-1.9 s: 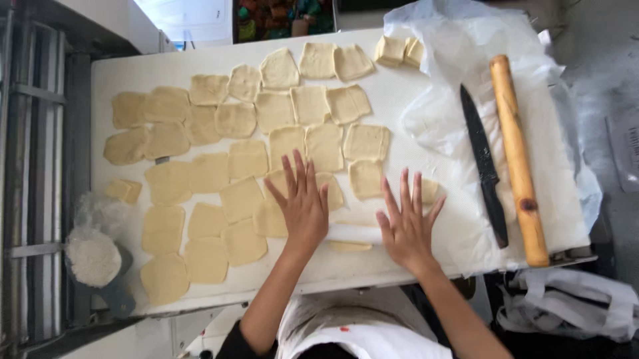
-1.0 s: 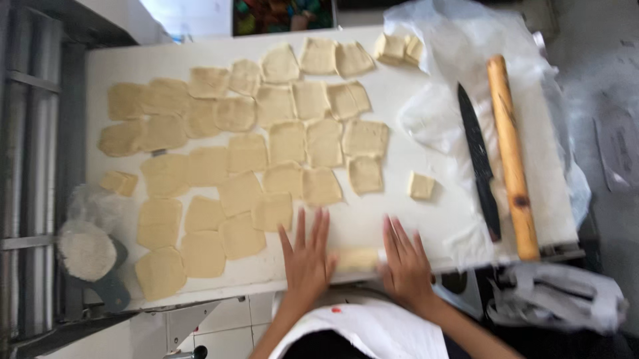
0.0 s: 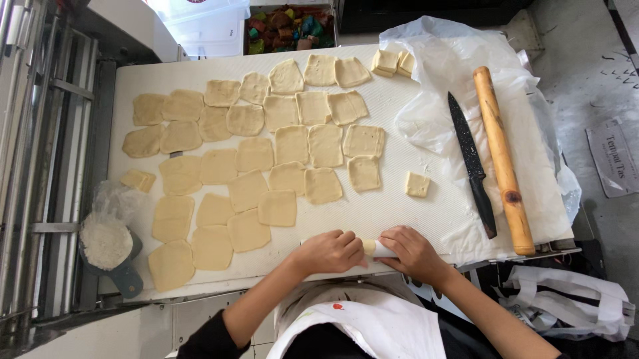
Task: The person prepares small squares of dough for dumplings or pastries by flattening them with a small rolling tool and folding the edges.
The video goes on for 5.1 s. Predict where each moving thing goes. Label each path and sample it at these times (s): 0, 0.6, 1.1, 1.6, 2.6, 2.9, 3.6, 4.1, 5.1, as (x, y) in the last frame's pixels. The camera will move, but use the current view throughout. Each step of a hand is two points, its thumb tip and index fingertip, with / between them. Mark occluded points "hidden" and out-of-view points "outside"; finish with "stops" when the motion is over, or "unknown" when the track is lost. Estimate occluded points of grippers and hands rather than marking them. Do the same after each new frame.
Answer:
small white rolling pin: (357, 247) (344, 234) (345, 235) (345, 235) (351, 237) (341, 238) (314, 238) (321, 248) (341, 227)
flattened dough piece: (367, 246) (341, 208) (352, 207) (379, 138) (384, 101) stops
dough square: (417, 184) (417, 184) (417, 184) (417, 184) (412, 196) (363, 256) (333, 245) stops
left hand: (362, 261)/(348, 253) (349, 192)/(337, 198) (367, 183)/(360, 201) (291, 165)/(299, 158) (325, 227)/(320, 210) (314, 233)/(313, 224) (133, 240)/(112, 249) (204, 257)/(225, 214) (305, 239)/(301, 226)
right hand: (378, 261)/(382, 240) (387, 249)/(382, 249) (381, 234)/(374, 200) (412, 130)/(388, 124) (414, 201)/(420, 186) (369, 255)/(363, 239) (329, 248)/(324, 239) (332, 239)/(324, 198) (363, 241)/(369, 221)

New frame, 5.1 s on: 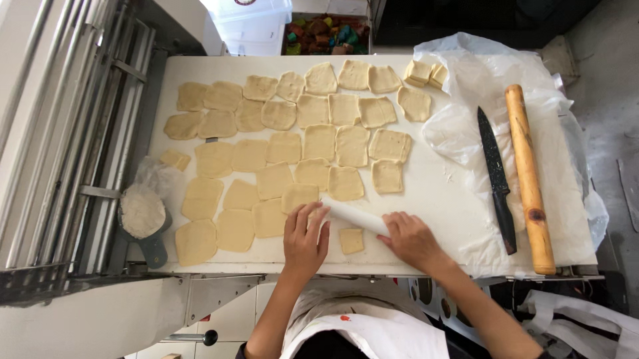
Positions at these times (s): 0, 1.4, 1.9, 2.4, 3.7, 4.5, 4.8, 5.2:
small white rolling pin: (359, 218) (349, 229) (351, 245) (364, 254) (361, 236) (354, 217) (355, 213) (355, 228)
dough square: (351, 240) (350, 240) (350, 243) (360, 253) (354, 223) (354, 221) (356, 215) (354, 220)
left hand: (324, 224)/(323, 210) (326, 197)/(314, 171) (328, 241)/(310, 210) (349, 266)/(351, 253) (336, 223)/(328, 197) (325, 190)/(313, 164) (327, 183)/(313, 159) (332, 226)/(318, 196)
right hand: (379, 236)/(388, 218) (362, 202)/(365, 170) (368, 247)/(373, 212) (384, 268)/(387, 244) (381, 247)/(386, 221) (382, 195)/(382, 169) (384, 191)/(383, 166) (387, 228)/(382, 202)

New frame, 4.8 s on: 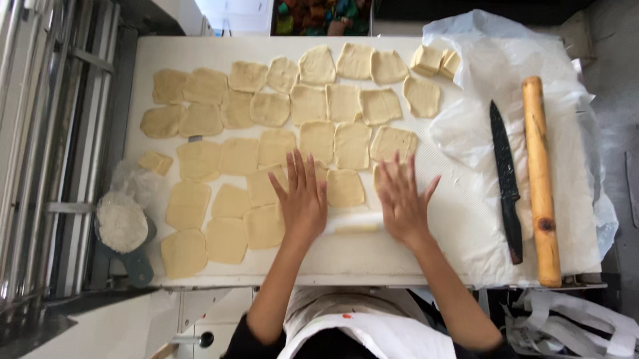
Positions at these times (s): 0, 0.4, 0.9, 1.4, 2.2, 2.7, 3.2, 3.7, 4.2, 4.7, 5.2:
small white rolling pin: (353, 222) (354, 241) (354, 252) (359, 266) (350, 257) (357, 246) stops
dough square: (355, 227) (353, 235) (355, 246) (362, 267) (326, 214) (372, 224) (363, 229) (371, 246) (369, 236) (333, 230) (326, 226)
white plastic sheet: (514, 140) (514, 140) (514, 140) (514, 140) (514, 140) (514, 140) (514, 140) (514, 140) (514, 140) (514, 140) (535, 149)
left hand: (324, 190)/(308, 163) (330, 239)/(314, 205) (332, 243)/(319, 208) (361, 286)/(345, 233) (334, 191)/(337, 196) (368, 208)/(366, 198) (344, 202)/(350, 211) (368, 216)/(367, 223) (355, 207)/(356, 214) (345, 209)/(344, 219) (328, 203)/(328, 215)
right hand: (385, 199)/(384, 171) (388, 241)/(383, 212) (388, 243)/(386, 214) (385, 267)/(385, 234) (404, 272)/(393, 265) (389, 208)/(371, 205) (384, 220)/(383, 221) (387, 223)/(376, 227) (379, 237)/(379, 223) (403, 176)/(419, 160) (569, 144)/(570, 146)

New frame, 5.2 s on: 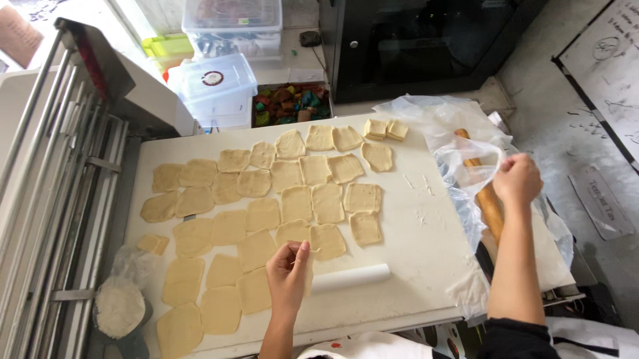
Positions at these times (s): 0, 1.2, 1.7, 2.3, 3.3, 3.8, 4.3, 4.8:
dough square: (307, 267) (398, 182) (400, 163) stops
stack of dough squares: (375, 129) (375, 129) (375, 129) (370, 134) (440, 227) (439, 229) (440, 224) (440, 224)
small dough square: hidden hidden hidden hidden hidden hidden (333, 299) (334, 312)
white plastic sheet: (479, 175) (469, 187) (474, 183) (464, 179) stops
left hand: (305, 245)/(307, 256) (309, 248)/(304, 234) (301, 254)/(296, 239) (282, 264)/(278, 251) (307, 283)/(309, 270) (302, 299)/(305, 289) (347, 312)/(332, 314) (334, 326)/(318, 313)
right hand: (502, 165)/(504, 166) (410, 175)/(402, 172) (412, 173)/(403, 161) (370, 131)/(369, 120) (442, 232)/(445, 216) (440, 241)/(442, 230) (353, 297)/(343, 296) (344, 328)/(338, 303)

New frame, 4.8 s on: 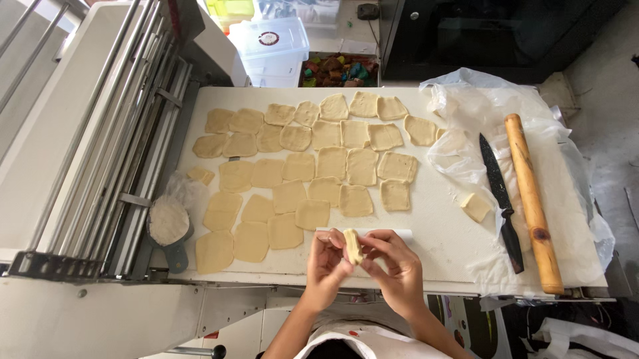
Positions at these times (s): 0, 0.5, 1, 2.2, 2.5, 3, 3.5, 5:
small white rolling pin: (365, 236) (365, 236) (365, 236) (385, 249) (382, 237) (380, 218) (384, 248) (390, 287)
small dough square: (349, 246) (332, 249) (301, 237) (381, 234) (381, 223) (377, 236) (380, 242) (407, 261)
small dough square: (355, 245) (346, 249) (434, 188) (442, 177) stops
left hand: (353, 261)/(339, 247) (335, 259)/(328, 247) (299, 241)/(298, 237) (386, 232)/(372, 199) (373, 212)/(359, 182) (364, 207)/(352, 179) (371, 243)/(345, 212) (420, 239)/(411, 240)
right hand: (362, 262)/(360, 241) (342, 261)/(346, 243) (425, 201)/(428, 193) (390, 255)/(392, 226) (393, 221)/(393, 189) (393, 211)/(396, 182) (398, 247)/(402, 216) (421, 280)/(420, 269)

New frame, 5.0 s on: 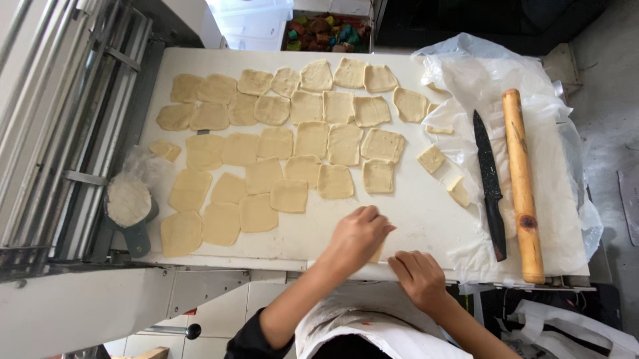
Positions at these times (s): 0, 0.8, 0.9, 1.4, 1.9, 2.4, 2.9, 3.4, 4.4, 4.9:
small white rolling pin: (361, 270) (382, 256) (392, 248) (384, 248) (378, 223) (376, 224) (373, 239) (373, 225) (385, 255) (381, 260)
small dough square: (376, 251) (382, 242) (382, 242) (379, 226) (380, 219) (375, 223) (372, 222) (377, 223) (388, 248) (386, 253)
left hand: (393, 228)/(384, 228) (354, 239)/(339, 218) (368, 235)/(359, 209) (354, 240)/(351, 208) (364, 208)/(357, 180) (358, 209)/(350, 182) (356, 242)/(333, 210) (355, 204)/(344, 173) (374, 260)/(370, 249) (375, 258)/(369, 247)
right hand: (392, 266)/(391, 256) (404, 271)/(414, 258) (396, 269)/(415, 256) (400, 253)/(406, 225) (397, 208)/(393, 183) (394, 211)/(398, 187) (397, 242)/(404, 213) (395, 210)/(397, 185) (396, 267)/(399, 241) (397, 272)/(400, 248)

